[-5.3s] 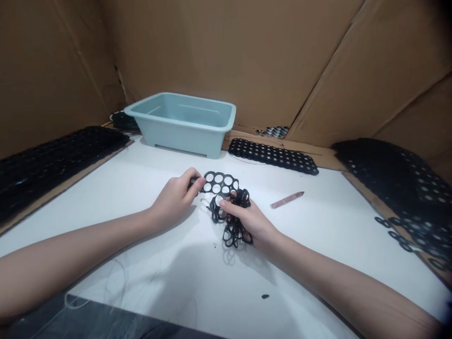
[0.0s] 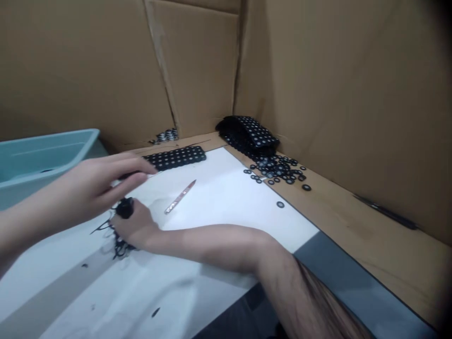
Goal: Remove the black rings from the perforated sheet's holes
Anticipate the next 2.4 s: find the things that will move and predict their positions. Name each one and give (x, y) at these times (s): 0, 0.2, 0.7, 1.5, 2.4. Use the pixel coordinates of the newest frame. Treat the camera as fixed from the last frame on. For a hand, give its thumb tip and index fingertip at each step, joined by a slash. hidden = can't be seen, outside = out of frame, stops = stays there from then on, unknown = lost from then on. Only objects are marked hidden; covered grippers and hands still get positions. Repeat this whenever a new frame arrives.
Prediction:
black lattice sheet with large open holes: (121, 226) (105, 221) (16, 277) outside hidden
left hand: (148, 180)/(155, 175) (75, 214)/(83, 197) outside outside unknown
right hand: (110, 219)/(117, 210) (97, 223)/(103, 218) (67, 253)/(83, 243) (82, 253)/(84, 240) outside

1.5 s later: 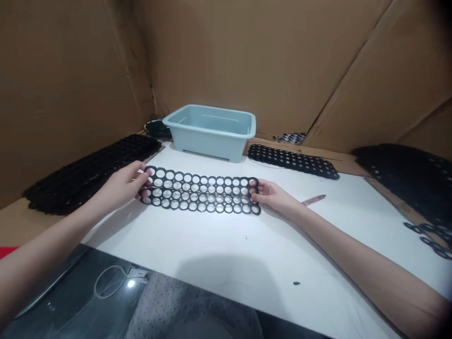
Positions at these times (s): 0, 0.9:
black lattice sheet with large open holes: (201, 192) (89, 150)
left hand: (155, 174)/(150, 176) (13, 172)/outside
right hand: (251, 196)/(250, 188) (154, 126)/(149, 120)

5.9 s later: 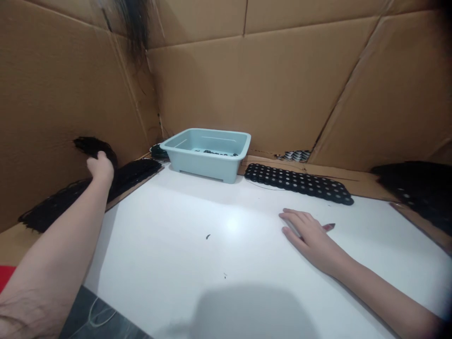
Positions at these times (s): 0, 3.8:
left hand: (118, 156)/(110, 153) (184, 130)/(206, 135)

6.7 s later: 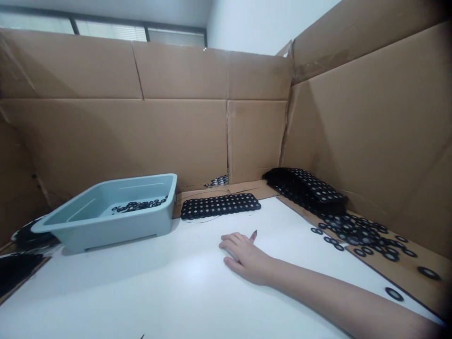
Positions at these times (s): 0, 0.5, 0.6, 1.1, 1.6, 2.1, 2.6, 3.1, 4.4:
black perforated sheet filled with rings: (221, 204) (221, 204) (221, 204) (221, 204) (223, 204) (224, 203) (220, 217) (180, 242) (176, 252)
right hand: (226, 260)/(220, 252) (227, 260)/(220, 252) (226, 259)/(220, 252) (229, 252)/(226, 244) (230, 247)/(229, 241) (229, 248)/(229, 243) (230, 251)/(225, 239) (224, 257)/(226, 227) (230, 246)/(233, 244)

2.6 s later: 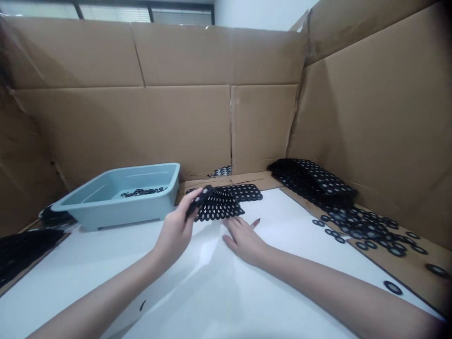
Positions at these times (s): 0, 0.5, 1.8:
black perforated sheet filled with rings: (215, 202) (176, 225) (174, 233)
left hand: (195, 210)/(201, 191) (126, 242)/(132, 227) (124, 243)/(126, 237)
right hand: (226, 235)/(223, 225) (219, 240)/(224, 214) (226, 231)/(230, 230)

